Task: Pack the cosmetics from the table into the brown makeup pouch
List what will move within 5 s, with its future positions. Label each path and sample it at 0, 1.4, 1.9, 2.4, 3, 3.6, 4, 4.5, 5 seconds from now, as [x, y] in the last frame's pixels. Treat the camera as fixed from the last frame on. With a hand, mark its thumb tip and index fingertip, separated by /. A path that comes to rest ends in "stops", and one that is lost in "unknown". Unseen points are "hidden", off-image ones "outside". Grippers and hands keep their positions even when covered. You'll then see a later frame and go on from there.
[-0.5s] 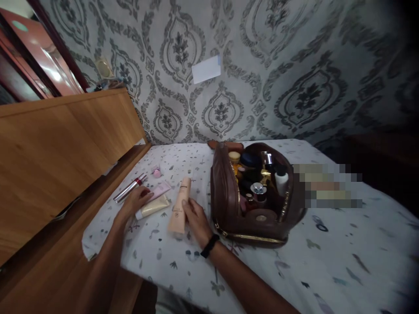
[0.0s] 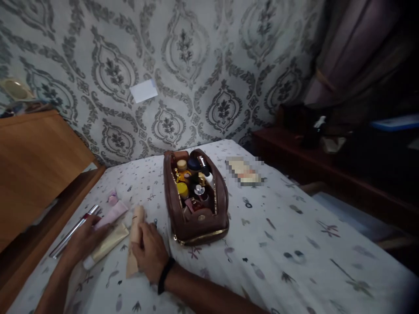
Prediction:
peach cosmetic tube: [136, 242] hidden [139, 223] stops
pink tube with silver cap: [109, 217] [155, 218] [250, 132] [217, 147] [188, 160] [183, 172] [184, 178] stops
right hand: [135, 245]/[135, 226] [121, 242]/[127, 205] [240, 135]/[289, 77] unknown

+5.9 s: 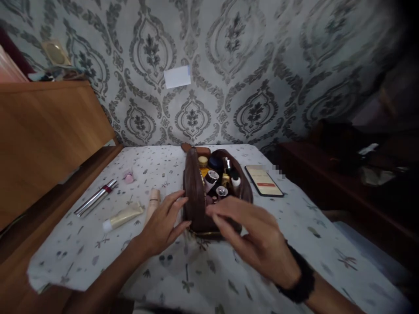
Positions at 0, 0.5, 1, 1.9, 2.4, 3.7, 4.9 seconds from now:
pink and white cartoon bear tube: [129, 177] [129, 177] [129, 177] [128, 177] [139, 179] [169, 197] [169, 200]
left hand: [186, 221]/[189, 200] [137, 213]/[141, 206] [98, 198]/[97, 191] [127, 181]/[131, 179] [125, 175]/[132, 176] [138, 212]/[139, 195] [161, 219]/[163, 200]
right hand: [217, 216]/[204, 214] [157, 230]/[151, 225] [145, 213]/[144, 203] [149, 209]/[148, 202] [153, 201]/[155, 196] [157, 201]/[160, 197] [164, 199]/[159, 193]

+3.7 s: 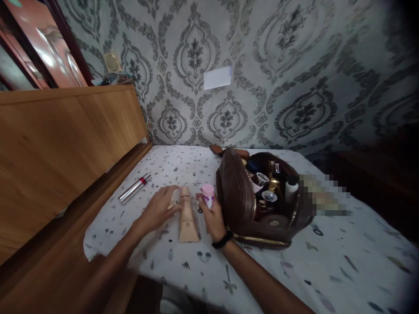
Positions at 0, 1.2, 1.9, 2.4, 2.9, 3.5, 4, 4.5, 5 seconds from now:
pink tube with silver cap: [258, 183] [258, 183] [258, 183] [258, 183] [258, 183] [262, 184] [261, 181] [264, 180] [268, 180]
pink and white cartoon bear tube: [208, 195] [211, 198] [225, 205] [370, 202] [404, 175] [373, 167] [320, 175] [286, 183] [280, 188]
left hand: [181, 205]/[181, 189] [204, 215]/[206, 197] [200, 220]/[205, 201] [241, 228]/[253, 218] [274, 201]/[292, 187] [276, 198]/[291, 180] [270, 195]/[280, 180] stops
right hand: [199, 197]/[199, 194] [211, 195]/[200, 190] [244, 202]/[240, 178] [394, 198]/[378, 182] outside [395, 174]/[408, 161] [317, 171]/[316, 170] [279, 181]/[284, 181] [274, 185]/[274, 182]

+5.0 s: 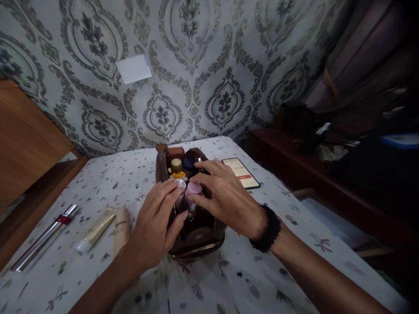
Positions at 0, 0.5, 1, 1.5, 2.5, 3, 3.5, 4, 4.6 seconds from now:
pink and white cartoon bear tube: [192, 195] [194, 197] [193, 200] [193, 202] [189, 204] [192, 205] [187, 201] stops
pale yellow tube with white cap: [97, 230] [97, 230] [97, 230] [97, 230] [97, 230] [97, 230] [97, 230] [98, 226] [90, 225]
left hand: [181, 211]/[186, 191] [183, 212]/[188, 190] [184, 214]/[189, 187] [183, 208]/[192, 185] [183, 209]/[192, 199] [188, 211]/[196, 190] [151, 230]/[161, 208] [96, 235]/[91, 222] [69, 234]/[86, 240]
right hand: [190, 191]/[191, 186] [194, 196]/[192, 187] [196, 197]/[191, 186] [201, 192]/[191, 185] [209, 200]/[195, 197] [209, 197]/[196, 186] [189, 234]/[159, 220] [108, 286]/[89, 283] [115, 241]/[111, 235]

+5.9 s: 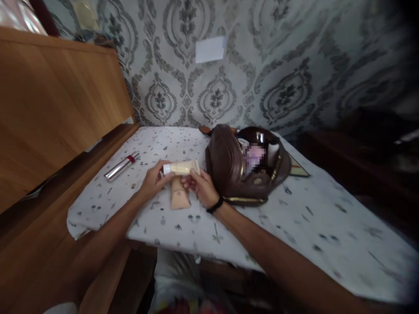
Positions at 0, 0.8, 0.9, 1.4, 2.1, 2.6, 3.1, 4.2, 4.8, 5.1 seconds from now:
left hand: [173, 171]/[172, 165] [173, 172]/[170, 170] [174, 172]/[171, 170] [175, 174]/[171, 171] [175, 176]/[172, 171] [176, 177]/[173, 171] [176, 180]/[171, 170] [174, 172]/[172, 164] [174, 174]/[173, 164] [171, 168]/[169, 171]

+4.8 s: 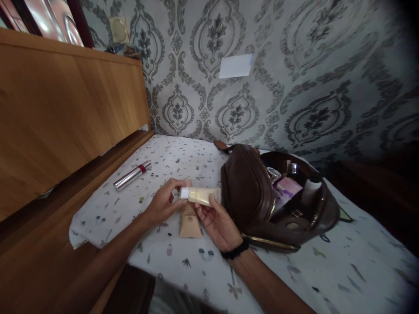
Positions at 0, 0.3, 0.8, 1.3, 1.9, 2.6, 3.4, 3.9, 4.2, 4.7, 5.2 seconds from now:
pale yellow tube with white cap: [200, 195] [199, 196] [201, 195] [201, 196] [201, 195] [200, 197] [199, 197] [199, 190] [216, 152] [293, 138] [289, 145]
left hand: [187, 200]/[186, 187] [184, 192]/[180, 195] [188, 204]/[188, 185] [188, 204]/[186, 186] [187, 201]/[186, 188] [187, 200]/[187, 193] [188, 203]/[186, 193] [185, 190]/[183, 180] [205, 145]/[198, 139] [306, 120]/[279, 125] [304, 135]/[278, 138]
right hand: [208, 194]/[205, 194] [207, 195]/[204, 195] [208, 194]/[204, 195] [209, 195]/[205, 195] [208, 194]/[204, 195] [209, 195]/[203, 196] [209, 193]/[201, 195] [222, 190]/[203, 195] [224, 201]/[203, 205] [211, 212]/[202, 215] [201, 216]/[196, 220]

